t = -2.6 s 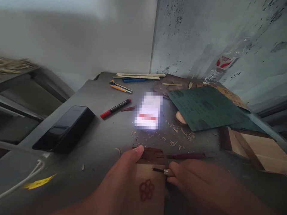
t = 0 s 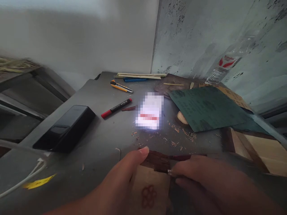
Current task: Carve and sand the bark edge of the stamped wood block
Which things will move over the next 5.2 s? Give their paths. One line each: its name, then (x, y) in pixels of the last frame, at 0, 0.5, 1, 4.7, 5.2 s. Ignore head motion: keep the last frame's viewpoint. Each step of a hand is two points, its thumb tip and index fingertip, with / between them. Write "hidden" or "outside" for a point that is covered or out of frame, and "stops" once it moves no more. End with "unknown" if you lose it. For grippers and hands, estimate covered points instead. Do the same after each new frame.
left hand: (147, 149)/(172, 175) (151, 149)/(178, 170) (149, 150)/(169, 182) (151, 150)/(176, 178) (150, 149)/(170, 178)

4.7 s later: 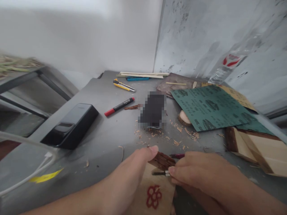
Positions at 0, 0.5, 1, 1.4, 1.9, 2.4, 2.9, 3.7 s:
small carving knife: (164, 173) (169, 175) (161, 171) (159, 171) (159, 171) (158, 171) (158, 170) (157, 180)
left hand: (154, 149)/(179, 176) (153, 147)/(173, 176) (151, 145)/(172, 179) (151, 146)/(169, 178) (151, 147)/(174, 181) (151, 146)/(176, 183) (154, 145)/(174, 184) (154, 147)/(170, 171)
right hand: (181, 181)/(171, 184) (183, 171)/(173, 183) (183, 179)/(160, 167) (185, 174)/(163, 168) (180, 173)/(160, 166) (180, 174)/(160, 168) (186, 179)/(161, 167) (182, 187)/(159, 176)

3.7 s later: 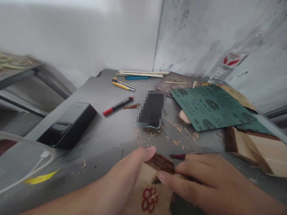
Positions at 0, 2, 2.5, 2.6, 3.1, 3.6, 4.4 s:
wood block with red flower stamp and bark edge: (152, 186) (149, 171) (150, 171) (150, 171) (151, 172) (148, 173) (171, 165)
small carving knife: (157, 181) hidden hidden hidden (158, 166) (186, 132) (186, 132)
green sandpaper sheet: (207, 107) (207, 107) (207, 107) (207, 107) (207, 107) (207, 107) (183, 106)
left hand: (154, 147)/(170, 172) (145, 146)/(162, 163) (155, 135)/(175, 146) (153, 139)/(174, 151) (149, 142)/(171, 163) (139, 132)/(173, 158) (158, 118)/(191, 138)

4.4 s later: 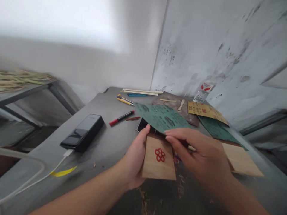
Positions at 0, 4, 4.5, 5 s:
wood block with red flower stamp and bark edge: (159, 156) (157, 178) (156, 175) (157, 174)
green sandpaper sheet: (164, 118) (169, 125) stops
left hand: (151, 126)/(172, 139) (158, 139)/(181, 159) (155, 139)/(174, 169) (156, 138)/(176, 167)
right hand: (170, 136)/(166, 135) (166, 163)/(159, 162) (167, 160)/(157, 154) unknown

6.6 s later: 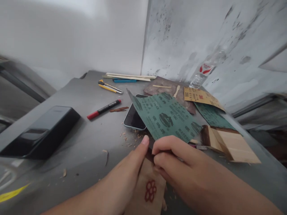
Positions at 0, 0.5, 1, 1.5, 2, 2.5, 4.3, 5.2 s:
right hand: (161, 168)/(149, 174) (166, 167)/(157, 174) (182, 165)/(168, 174) (170, 168)/(160, 181) (161, 168)/(153, 181) (164, 173)/(154, 183) (162, 172)/(152, 184) (166, 171)/(157, 179)

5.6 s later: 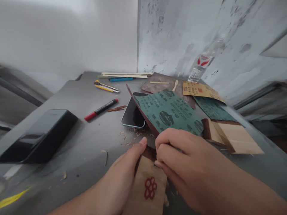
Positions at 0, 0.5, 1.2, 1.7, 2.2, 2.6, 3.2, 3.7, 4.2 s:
wood block with red flower stamp and bark edge: (149, 182) (150, 182) (148, 179) (148, 178) (148, 182) (146, 188) (147, 183) (147, 176) (142, 189)
green sandpaper sheet: (166, 114) (169, 114) (169, 109) (172, 110) (168, 114) (166, 116) (169, 117) (172, 114) (170, 115)
left hand: (149, 139)/(165, 153) (146, 139)/(158, 159) (147, 138)/(167, 152) (143, 134)/(159, 143) (147, 137)/(158, 155) (147, 139)/(156, 158) (147, 136)/(164, 160) (145, 135)/(158, 148) (146, 135)/(159, 144)
right hand: (173, 164)/(158, 168) (177, 169)/(165, 175) (170, 150)/(165, 163) (170, 157)/(162, 164) (164, 164)/(155, 178) (160, 164)/(155, 178) (161, 165)/(155, 178) (170, 167)/(166, 180) (154, 163)/(152, 178)

